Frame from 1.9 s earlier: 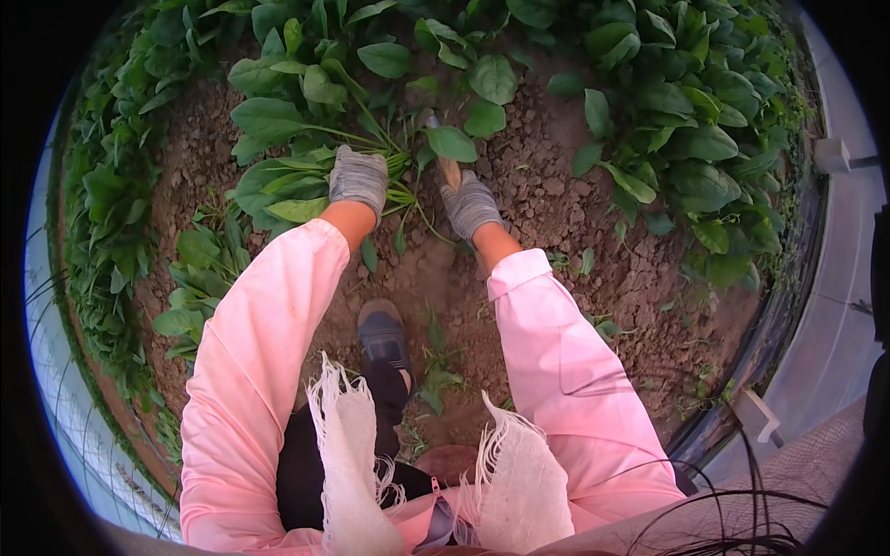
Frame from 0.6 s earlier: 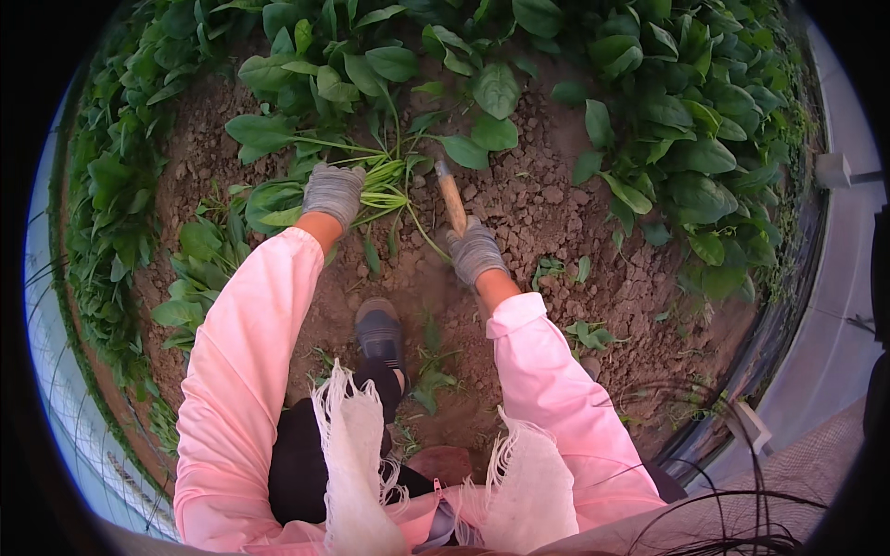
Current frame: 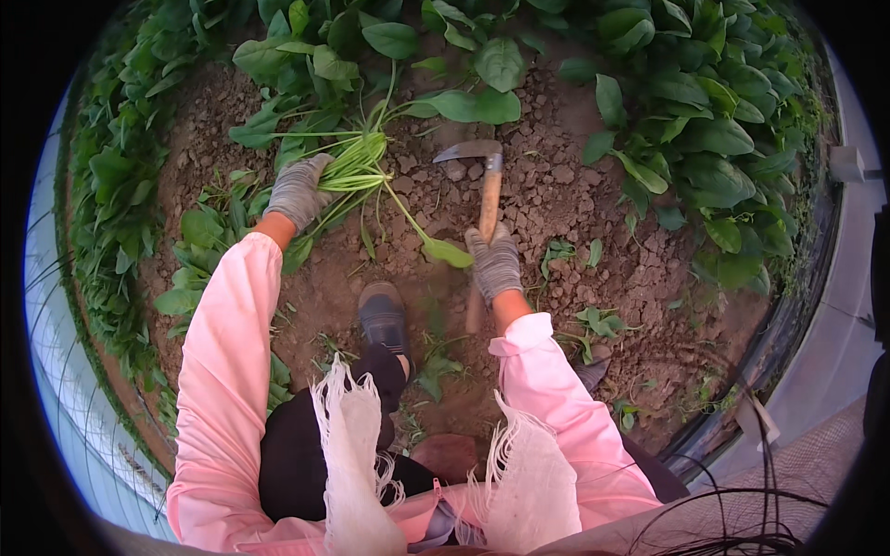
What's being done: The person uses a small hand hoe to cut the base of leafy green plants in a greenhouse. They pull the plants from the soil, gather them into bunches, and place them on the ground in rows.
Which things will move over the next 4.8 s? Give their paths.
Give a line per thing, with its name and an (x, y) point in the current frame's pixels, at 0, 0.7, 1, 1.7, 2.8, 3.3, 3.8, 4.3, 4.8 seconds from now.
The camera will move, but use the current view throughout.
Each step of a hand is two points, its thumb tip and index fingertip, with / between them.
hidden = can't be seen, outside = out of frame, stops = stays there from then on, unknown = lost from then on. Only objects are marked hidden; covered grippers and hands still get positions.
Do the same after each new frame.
large bunch of spinach: (334, 170) (349, 214) (399, 256) outside outside outside outside outside outside
left hand: (332, 195)/(329, 165) (348, 235)/(356, 198) (385, 276)/(406, 234) outside outside/(558, 543) outside/(527, 552) outside/(508, 548) outside/(553, 504) outside/(549, 548)
right hand: (458, 234)/(473, 232) (455, 175)/(408, 172) (491, 238)/(453, 218) unknown

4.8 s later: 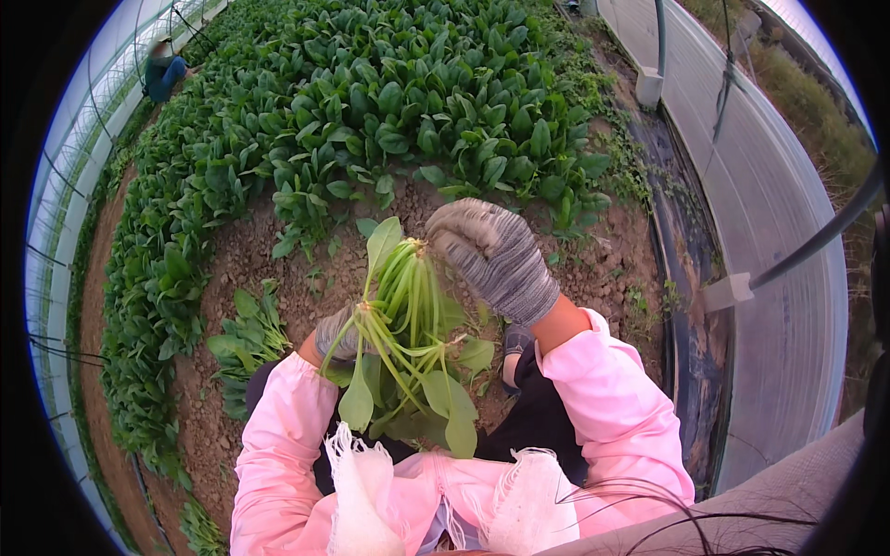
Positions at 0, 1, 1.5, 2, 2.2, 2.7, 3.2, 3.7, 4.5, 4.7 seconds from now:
large bunch of spinach: (406, 317) (412, 319) (412, 281) (424, 278) (419, 277) (410, 275) (404, 282) (396, 280) (417, 281) (417, 275)
left hand: (371, 298)/(415, 275) (409, 322)/(425, 295) (425, 303)/(412, 266) (428, 300)/(415, 266) (425, 300)/(410, 266) (414, 296)/(404, 261) (403, 304)/(403, 259) (388, 299)/(392, 271) (438, 314)/(417, 253) (441, 299)/(424, 256)
right hand: (443, 235)/(437, 227) (418, 314)/(408, 285) (438, 282)/(456, 261) (486, 228)/(495, 218) (467, 280)/(473, 258) (533, 207)/(532, 211) (462, 254)/(456, 238) (503, 237)/(511, 201) (425, 249)/(427, 240) (444, 242)/(437, 241)

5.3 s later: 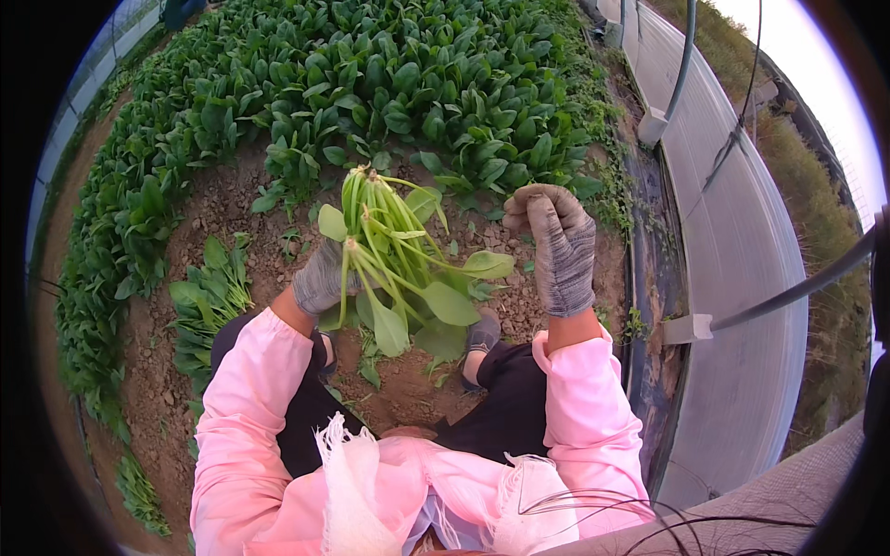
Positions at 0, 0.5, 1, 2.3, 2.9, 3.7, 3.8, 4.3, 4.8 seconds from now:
large bunch of spinach: (382, 250) (389, 272) (392, 285) (404, 315) (440, 308) (446, 278) (444, 274) (422, 246) (448, 220)
left hand: (377, 274)/(385, 225) (380, 285)/(395, 248) (376, 280)/(398, 254) (382, 291)/(407, 271) (394, 275)/(439, 271) (448, 315)/(461, 277) (457, 309)/(464, 271) (448, 262)/(447, 214) (478, 252)/(459, 200)
right hand: (533, 199)/(517, 195) (410, 276)/(417, 245) (519, 231)/(512, 224) (440, 257)/(441, 245) (556, 177)/(548, 169) (520, 213)/(501, 199) (565, 198)/(543, 189) (538, 203)/(536, 183) (450, 237)/(506, 157)

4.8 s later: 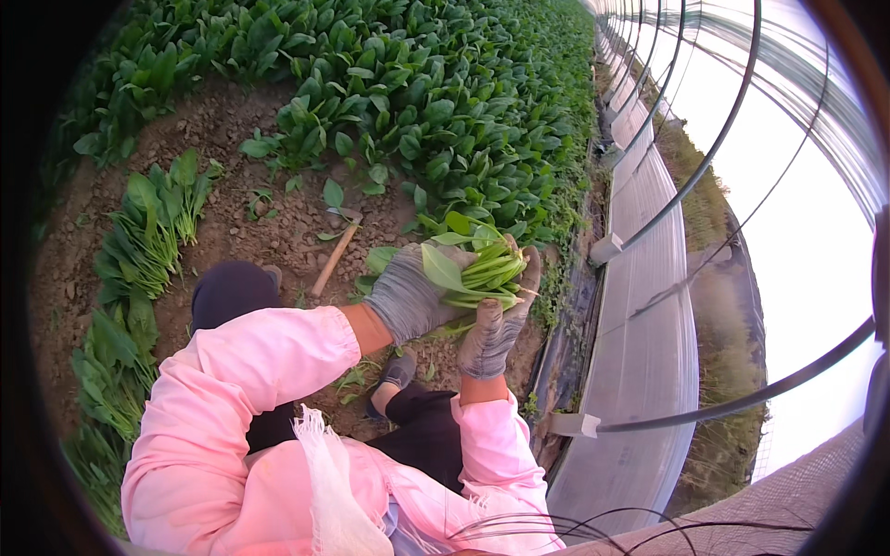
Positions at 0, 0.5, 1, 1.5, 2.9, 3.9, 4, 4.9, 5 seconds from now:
large bunch of spinach: (466, 274) (470, 288) (459, 309) (450, 319) (461, 306) (249, 177) (113, 203) (106, 363) (112, 365)
left hand: (471, 307)/(474, 260) (465, 318)/(479, 261) (462, 292)/(471, 261) (457, 300)/(457, 284) (470, 355)/(494, 254) (314, 205)/(278, 80) (156, 211)/(115, 120) (142, 395)/(143, 392) (149, 395)/(152, 393)
right hand: (489, 297)/(533, 248) (495, 278)/(514, 255) (492, 302)/(509, 273) (461, 310)/(479, 280) (490, 301)/(504, 272) (583, 296)/(552, 264) (573, 294)/(546, 269) (510, 334)/(494, 318) (509, 336)/(494, 320)

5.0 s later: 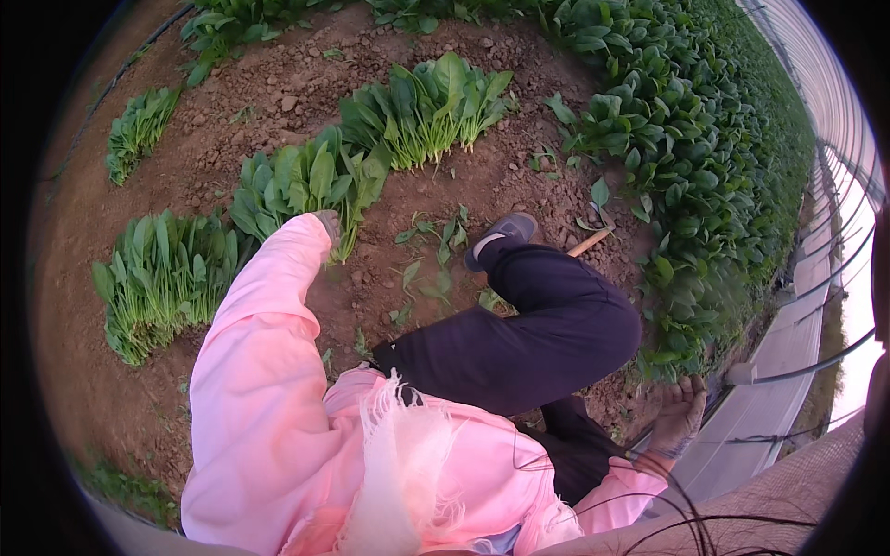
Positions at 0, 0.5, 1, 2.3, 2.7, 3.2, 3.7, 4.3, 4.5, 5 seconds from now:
small hand hoe with wooden handle: (587, 243) (587, 243) (587, 243) (587, 243) (596, 242) (635, 253) (635, 249) (616, 271) (604, 267) (604, 267)
large bunch of spinach: (299, 192) (272, 120) (291, 196) hidden hidden hidden hidden hidden hidden (285, 210)
thin spinach sprig: hidden hidden hidden hidden (635, 197) (635, 197) (644, 207) (616, 213) (637, 205) (554, 152)
left hand: (323, 241)/(325, 240) (305, 134)/(314, 124) (323, 206)/(333, 206) (548, 170)/(552, 168) (590, 235)/(598, 237) (612, 200)/(620, 203) (630, 207)/(634, 198) (596, 213)/(599, 214) (613, 207)/(612, 208) (528, 168)/(525, 167)
right hand: (703, 396)/(696, 379) (701, 371)/(692, 353) (693, 396)/(685, 379) (557, 256)/(570, 265) (566, 248)/(568, 257) (605, 255)/(606, 260) (614, 249)/(609, 254) (589, 270)/(581, 274) (584, 272)/(583, 278) (629, 270)/(627, 263)

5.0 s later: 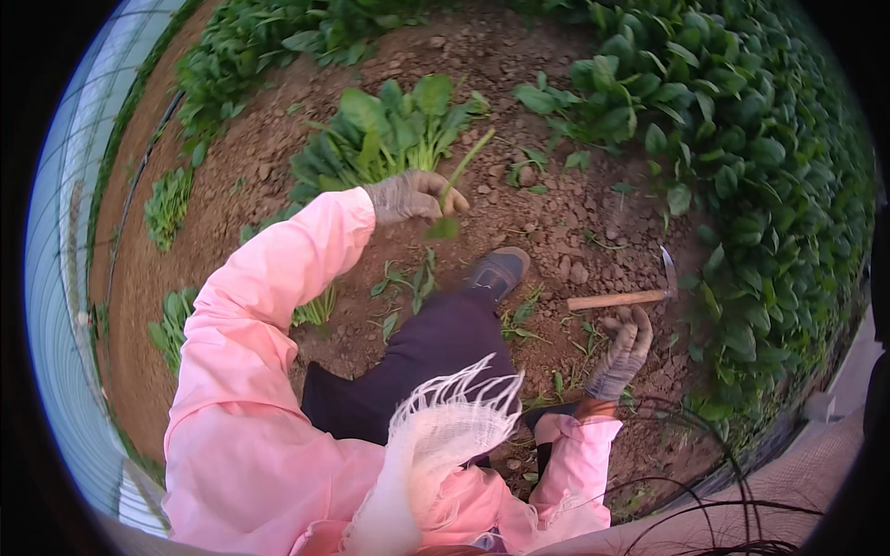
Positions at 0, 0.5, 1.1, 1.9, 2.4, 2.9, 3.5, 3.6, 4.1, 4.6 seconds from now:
small hand hoe with wooden handle: (629, 297) (629, 297) (629, 297) (629, 297) (659, 294) (648, 239) (642, 227) (638, 243) (589, 306) (589, 306)
thin spinach sprig: (448, 192) (270, 278) hidden hidden hidden hidden hidden hidden hidden hidden
small spinach plant: (655, 147) (655, 147) (655, 147) (655, 147) (655, 147) (665, 154) (643, 150) (646, 149) (648, 196) (670, 262)
left hand: (442, 214)/(443, 211) (258, 279)/(261, 275) (281, 286)/(285, 279) (560, 250)/(574, 247) (642, 194)/(647, 190) (637, 178)/(641, 173) (635, 170)/(638, 168) (644, 168)/(649, 167) (603, 195)/(615, 193) (613, 267)/(624, 263)
right hand: (632, 323)/(637, 308) (608, 353)/(605, 341) (611, 366)/(610, 354) (596, 287)/(602, 304) (632, 293)/(634, 296) (626, 237)/(634, 242) (621, 234)/(628, 240) (611, 254)/(621, 260) (617, 310)/(615, 312) (623, 283)/(622, 274)

